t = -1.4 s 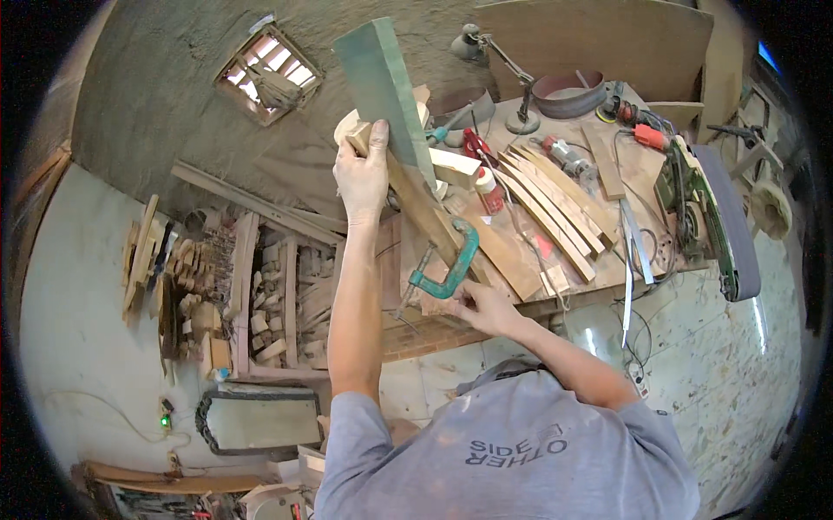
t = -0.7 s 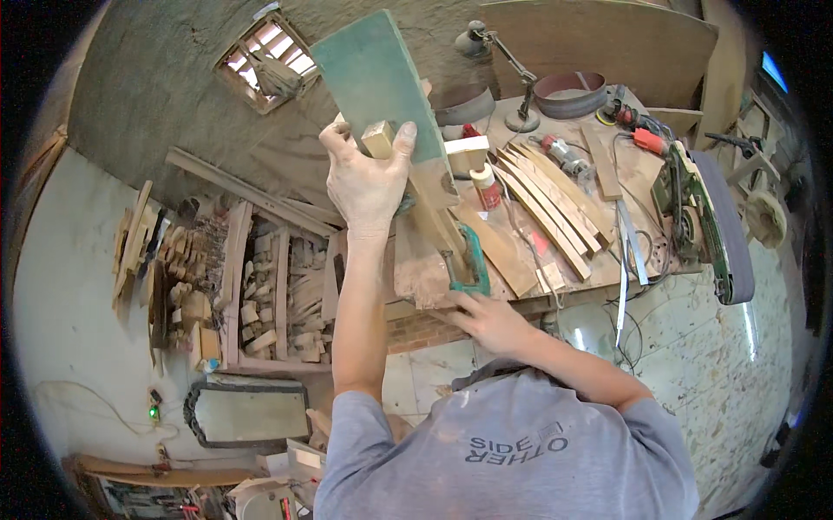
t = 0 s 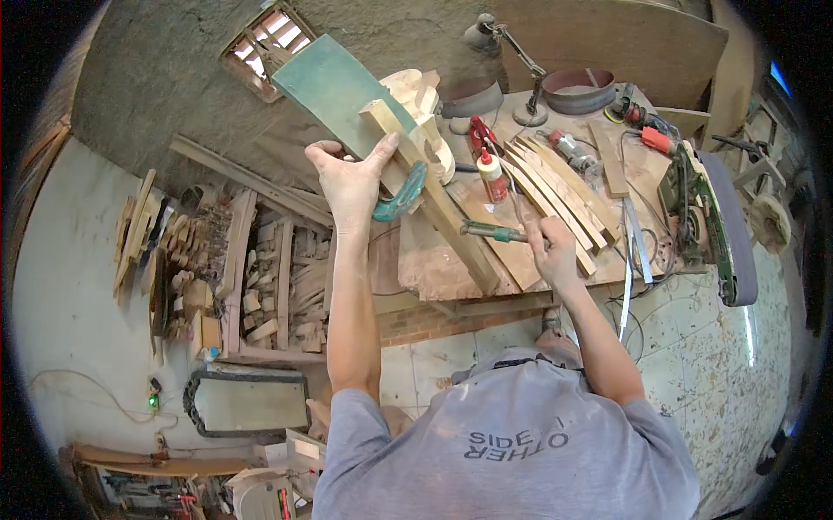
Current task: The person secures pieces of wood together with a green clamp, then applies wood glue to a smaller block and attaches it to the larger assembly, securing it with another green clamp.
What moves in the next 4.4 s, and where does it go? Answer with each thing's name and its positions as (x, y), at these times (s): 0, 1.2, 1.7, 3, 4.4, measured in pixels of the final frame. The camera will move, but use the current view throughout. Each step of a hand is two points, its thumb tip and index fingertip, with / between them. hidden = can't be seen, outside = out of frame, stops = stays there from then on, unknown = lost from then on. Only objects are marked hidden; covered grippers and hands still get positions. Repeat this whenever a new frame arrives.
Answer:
wooden guitar neck assembly with green headstock: (419, 175) (425, 166) (431, 168) (407, 207) (470, 166)
green C-clamp: (495, 233) (472, 173) (478, 175) (499, 223) hidden
green C-clamp: (404, 195) (387, 152) (393, 154) (472, 235) (471, 217)
left hand: (393, 136)/(338, 144) (363, 93)/(364, 105) (372, 92)/(372, 106) (362, 189)/(351, 156) (485, 144)/(434, 86)
right hand: (529, 226)/(539, 237) (536, 173)/(535, 177) (529, 170)/(534, 168) (550, 192)/(550, 215) (543, 208)/(546, 184)

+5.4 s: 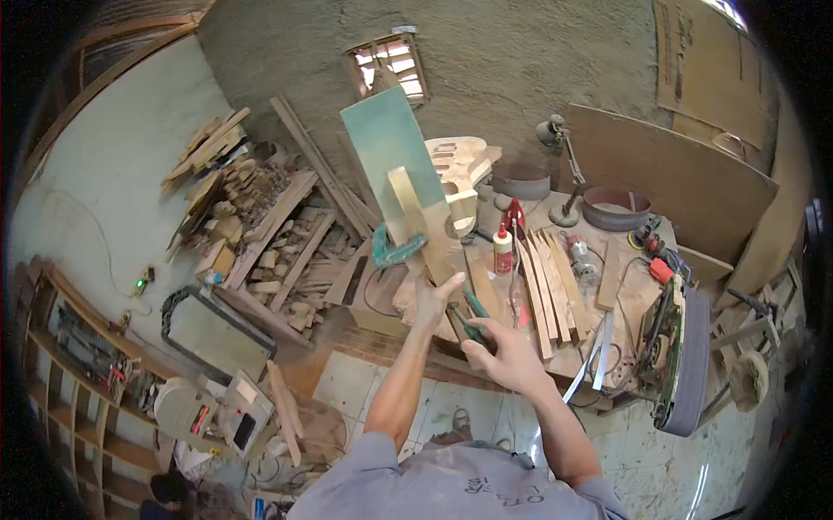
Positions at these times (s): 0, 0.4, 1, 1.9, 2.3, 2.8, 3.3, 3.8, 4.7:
wooden guitar neck assembly with green headstock: (436, 247) (440, 274) (458, 323) (471, 408) (515, 460) (531, 516) outside outside outside
green C-clamp: (469, 312) (483, 315) (454, 377) (460, 470) (488, 494) outside outside outside outside
green C-clamp: (394, 250) (384, 226) (401, 262) (514, 279) (566, 336) (592, 411) (619, 467) (616, 493) (604, 486)
left hand: (460, 274)/(448, 265) (455, 264)/(459, 273) (446, 297)/(470, 306) (425, 386)/(458, 385) (462, 397)/(493, 386) (472, 413)/(514, 409) (472, 438)/(507, 416) (464, 430)/(511, 431) (509, 440)/(559, 445)
right hand: (471, 344)/(475, 324) (533, 378)/(524, 364) (482, 487)/(498, 452) outside outside unknown

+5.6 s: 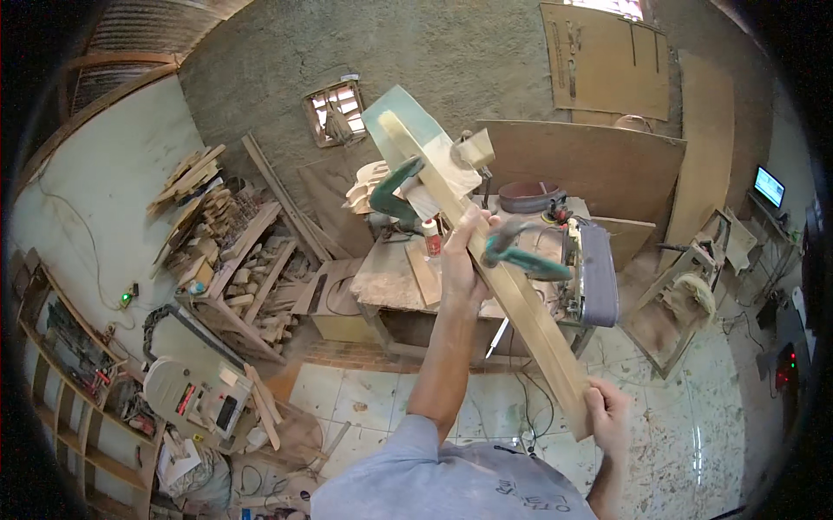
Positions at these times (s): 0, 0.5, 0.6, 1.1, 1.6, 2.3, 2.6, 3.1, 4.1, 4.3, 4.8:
wooden guitar neck assembly with green headstock: (488, 260) (496, 265) (496, 266) (522, 260) (504, 248) (501, 257) (504, 255) (505, 259) (511, 267) (498, 268) (455, 272)
green C-clamp: (525, 257) (553, 238) (552, 236) (576, 241) (557, 258) (557, 262) (583, 268) (581, 286) (581, 290) (538, 304) (501, 301)
green C-clamp: (392, 190) (404, 175) (404, 172) (412, 155) (410, 151) (429, 177) (445, 188) (460, 200) (468, 208) (452, 212) (405, 224)
left hand: (467, 213)/(485, 215) (486, 213)/(502, 219) (487, 208)/(499, 215) (479, 203)/(494, 196) (468, 212)/(484, 205) (508, 246)/(493, 223) (512, 264)/(497, 234) (519, 281)/(509, 252) (520, 285)/(507, 251) (509, 282)/(491, 249) (462, 284)/(445, 256)
right hand: (584, 395)/(582, 383) (572, 418)/(564, 419) (569, 427)/(561, 418) (624, 398)/(593, 408) (600, 403)/(557, 401) (556, 300)/(565, 268) (494, 247)/(509, 223) (494, 254)/(512, 246) (509, 260)/(525, 252) (541, 302)/(551, 296) (467, 381)/(480, 354)

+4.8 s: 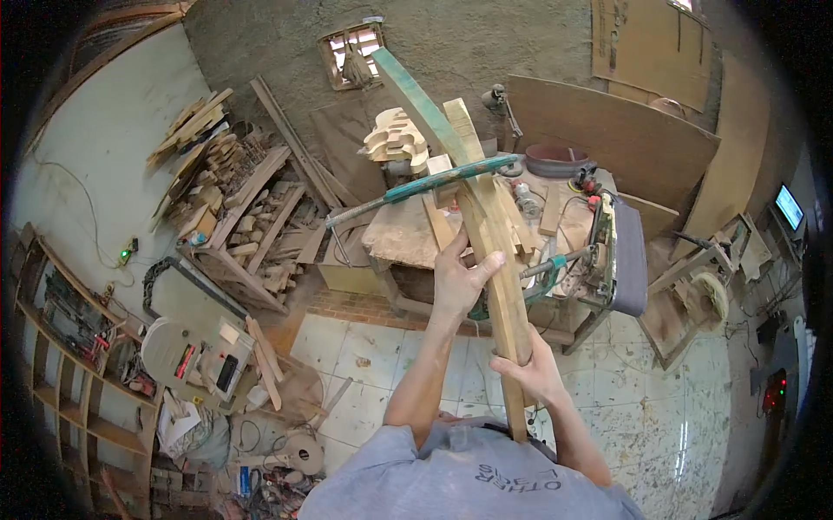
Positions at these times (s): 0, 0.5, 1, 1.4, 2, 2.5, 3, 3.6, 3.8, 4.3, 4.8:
wooden guitar neck assembly with green headstock: (492, 240) (449, 233) (429, 224) (413, 222) (427, 214) (479, 178) (510, 159) (522, 153) (522, 154) (544, 153) (580, 204)
green C-clamp: (540, 279) (500, 270) (475, 263) (464, 262) (473, 252) (515, 214) (544, 194) (555, 194) (557, 194) (578, 193) (604, 237)
green C-clamp: (440, 179) (400, 177) (385, 170) (369, 171) (388, 164) (446, 126) (482, 111) (496, 110) (493, 109) (519, 104) (564, 141)
left hand: (502, 256)/(482, 220) (453, 241)/(445, 213) (432, 237)/(426, 211) (420, 235)/(413, 209) (434, 224)/(427, 202) (485, 185)/(476, 169) (518, 163)/(509, 149) (530, 164)/(522, 150) (532, 161)/(523, 149) (552, 161)/(544, 145) (586, 193)/(583, 188)
right hand: (494, 362)/(507, 332) (453, 345)/(474, 324) (431, 336)/(452, 319) (418, 330)/(442, 312) (425, 320)/(449, 302) (469, 277)/(484, 263) (500, 249)/(514, 239) (508, 239)/(524, 232) (509, 240)/(525, 231) (526, 237)/(546, 226) (559, 265)/(579, 261)

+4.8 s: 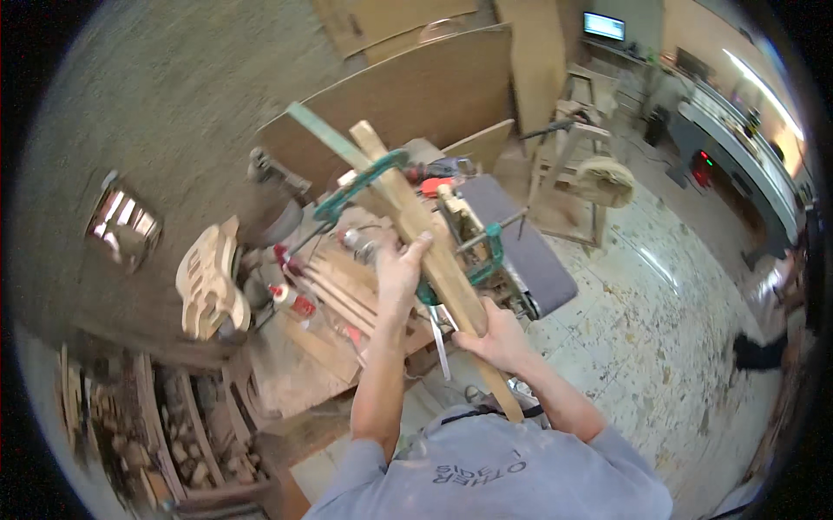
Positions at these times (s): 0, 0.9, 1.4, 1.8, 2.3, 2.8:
wooden guitar neck assembly with green headstock: (429, 247) (390, 298) (392, 297) (390, 285) stops
green C-clamp: (484, 264) (423, 301) (425, 295) (427, 291) (419, 287) (423, 283)
green C-clamp: (358, 186) (342, 269) (347, 281) (348, 271) (342, 263) (346, 259)
left hand: (428, 233)/(420, 222) (385, 293)/(381, 289) (374, 366)/(368, 364) (412, 474)/(406, 479) (414, 440)/(404, 440) (415, 478)/(408, 481)
right hand: (459, 338)/(474, 303) (419, 342)/(424, 327) (426, 338)/(429, 321) (425, 331)/(429, 321) (416, 323)/(422, 313) (425, 323)/(430, 315)

